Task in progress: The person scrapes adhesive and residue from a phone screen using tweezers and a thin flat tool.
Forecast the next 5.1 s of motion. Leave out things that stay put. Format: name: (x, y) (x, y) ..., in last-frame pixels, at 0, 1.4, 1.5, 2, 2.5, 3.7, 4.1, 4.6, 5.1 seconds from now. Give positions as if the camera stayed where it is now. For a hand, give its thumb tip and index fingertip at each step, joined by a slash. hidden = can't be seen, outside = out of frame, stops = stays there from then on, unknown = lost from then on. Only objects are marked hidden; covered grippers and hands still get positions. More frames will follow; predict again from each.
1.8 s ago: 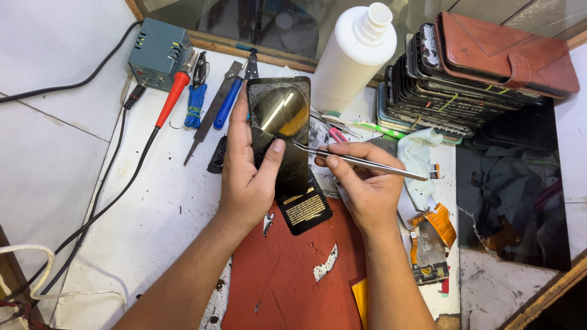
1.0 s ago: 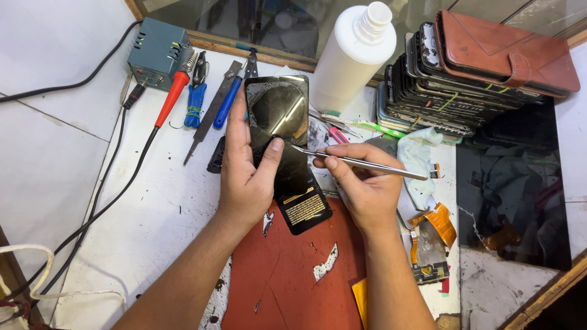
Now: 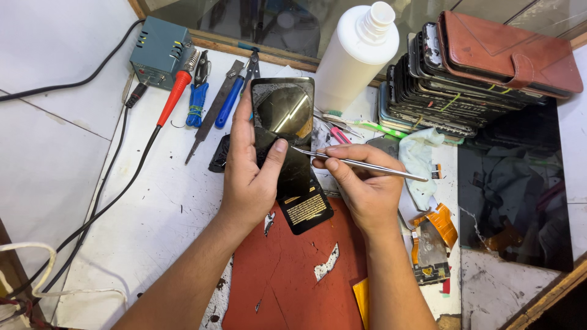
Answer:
left hand: (283, 144)/(251, 88) (294, 153)/(256, 89) stops

